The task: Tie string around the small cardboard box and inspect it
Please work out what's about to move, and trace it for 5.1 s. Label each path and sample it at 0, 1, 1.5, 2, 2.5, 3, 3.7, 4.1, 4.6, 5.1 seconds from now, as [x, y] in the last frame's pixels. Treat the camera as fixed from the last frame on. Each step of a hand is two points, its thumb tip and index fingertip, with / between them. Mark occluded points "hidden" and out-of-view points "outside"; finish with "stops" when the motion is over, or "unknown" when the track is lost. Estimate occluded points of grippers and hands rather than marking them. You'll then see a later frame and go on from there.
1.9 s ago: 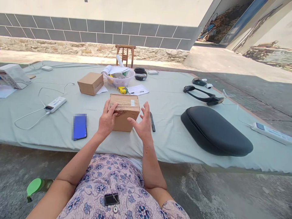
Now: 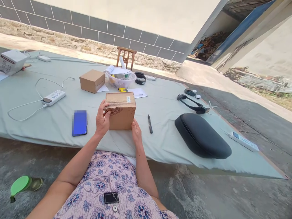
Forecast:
brown cardboard box tied with string: [120, 111] [121, 116] [121, 113] [125, 114] [126, 114] [123, 110] [122, 109] [123, 110] [128, 112] [128, 111]
left hand: [110, 110]/[109, 104] [112, 112]/[103, 103] [125, 123]/[120, 111] [124, 126]/[123, 115] [117, 121]/[123, 115] [111, 123]/[112, 124] [110, 125]/[111, 127] [123, 128]/[121, 133] [127, 127]/[121, 132] [126, 128]/[120, 129]
right hand: [133, 121]/[131, 117] [132, 125]/[132, 120] [127, 127]/[126, 121] [130, 123]/[129, 123] [137, 122]/[136, 121] [127, 127]/[127, 129] [127, 127]/[128, 129] [137, 122]/[138, 124] [131, 124]/[143, 117] [142, 124]/[141, 118]

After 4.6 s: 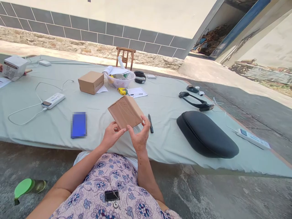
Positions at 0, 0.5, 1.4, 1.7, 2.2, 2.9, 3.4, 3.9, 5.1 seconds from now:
brown cardboard box tied with string: [126, 113] [126, 112] [126, 115] [126, 114] [126, 125] [122, 121] [112, 113] [129, 120] [113, 129]
left hand: [125, 128]/[120, 133] [124, 129]/[118, 130] [116, 122]/[113, 110] [115, 122]/[114, 113] [116, 121]/[114, 113] [112, 115]/[111, 107] [100, 112]/[100, 107] [133, 137]/[129, 121] [124, 142]/[128, 120]
right hand: [129, 125]/[141, 117] [139, 124]/[139, 118] [136, 123]/[138, 116] [134, 124]/[134, 121] [138, 125]/[138, 123] [130, 126]/[133, 116] [128, 128]/[125, 117] [154, 121]/[144, 119] [133, 128]/[130, 121]

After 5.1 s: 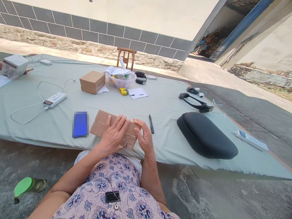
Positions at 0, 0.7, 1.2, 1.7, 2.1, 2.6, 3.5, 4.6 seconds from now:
brown cardboard box tied with string: [115, 129] [115, 123] [115, 123] [113, 121] [130, 121] [127, 126] [124, 122] [128, 119]
left hand: [126, 141]/[130, 120] [124, 133]/[130, 117] [123, 130]/[129, 118] [118, 127]/[124, 114] [119, 126]/[115, 108] [115, 128]/[121, 124] unknown
right hand: [136, 128]/[132, 121] [124, 137]/[133, 115] [124, 138]/[137, 115] [129, 133]/[140, 117] [142, 134]/[145, 117] [135, 145]/[140, 120] [140, 128]/[137, 121] [127, 130]/[125, 126]

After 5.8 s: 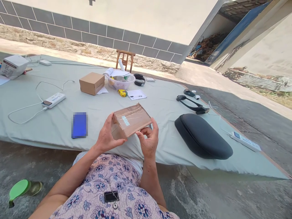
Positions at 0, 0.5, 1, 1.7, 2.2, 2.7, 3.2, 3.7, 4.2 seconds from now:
brown cardboard box tied with string: [130, 122] [131, 122] [123, 115] [121, 121] [128, 126] [129, 120] [125, 119] [125, 121] [122, 121]
left hand: [125, 139]/[112, 112] [118, 135]/[109, 108] [114, 122]/[107, 106] [124, 130]/[124, 115] [133, 139]/[137, 124] [122, 128]/[110, 112] [122, 128]/[103, 110] [119, 128]/[104, 111] [119, 128]/[106, 119]
right hand: [136, 130]/[150, 118] [151, 128]/[146, 126] [131, 130]/[130, 123] [152, 131]/[157, 122] [144, 130]/[151, 117] [142, 127]/[150, 117] [127, 128]/[142, 117] [135, 126]/[146, 117] [126, 128]/[137, 125]

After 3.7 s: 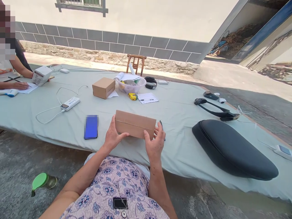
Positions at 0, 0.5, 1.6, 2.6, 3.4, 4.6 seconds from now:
brown cardboard box tied with string: [135, 125] [132, 125] [131, 120] [135, 122] [135, 126] [132, 123]
left hand: [128, 132]/[114, 114] [128, 132]/[116, 122] [118, 129]/[115, 120] [123, 127]/[114, 117] [128, 128]/[120, 117] [125, 124]/[119, 117]
right hand: [145, 131]/[157, 122] [135, 132]/[147, 130] [140, 134]/[145, 129] [147, 135]/[157, 129] [145, 132]/[154, 126] [147, 129]/[148, 127]

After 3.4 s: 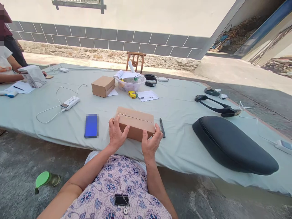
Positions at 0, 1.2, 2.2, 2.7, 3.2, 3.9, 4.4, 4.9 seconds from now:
left hand: [128, 126]/[119, 116] [124, 122]/[119, 115] [118, 128]/[112, 110] [118, 130]/[117, 120] [126, 130]/[120, 124] [122, 133]/[127, 121] [126, 132]/[128, 124] [121, 127]/[126, 123]
right hand: [144, 130]/[154, 124] [147, 127]/[148, 125] [155, 129]/[159, 120] [152, 133]/[153, 131] [139, 130]/[147, 131] [128, 138]/[125, 128] [135, 133]/[133, 128] [145, 132]/[145, 130]

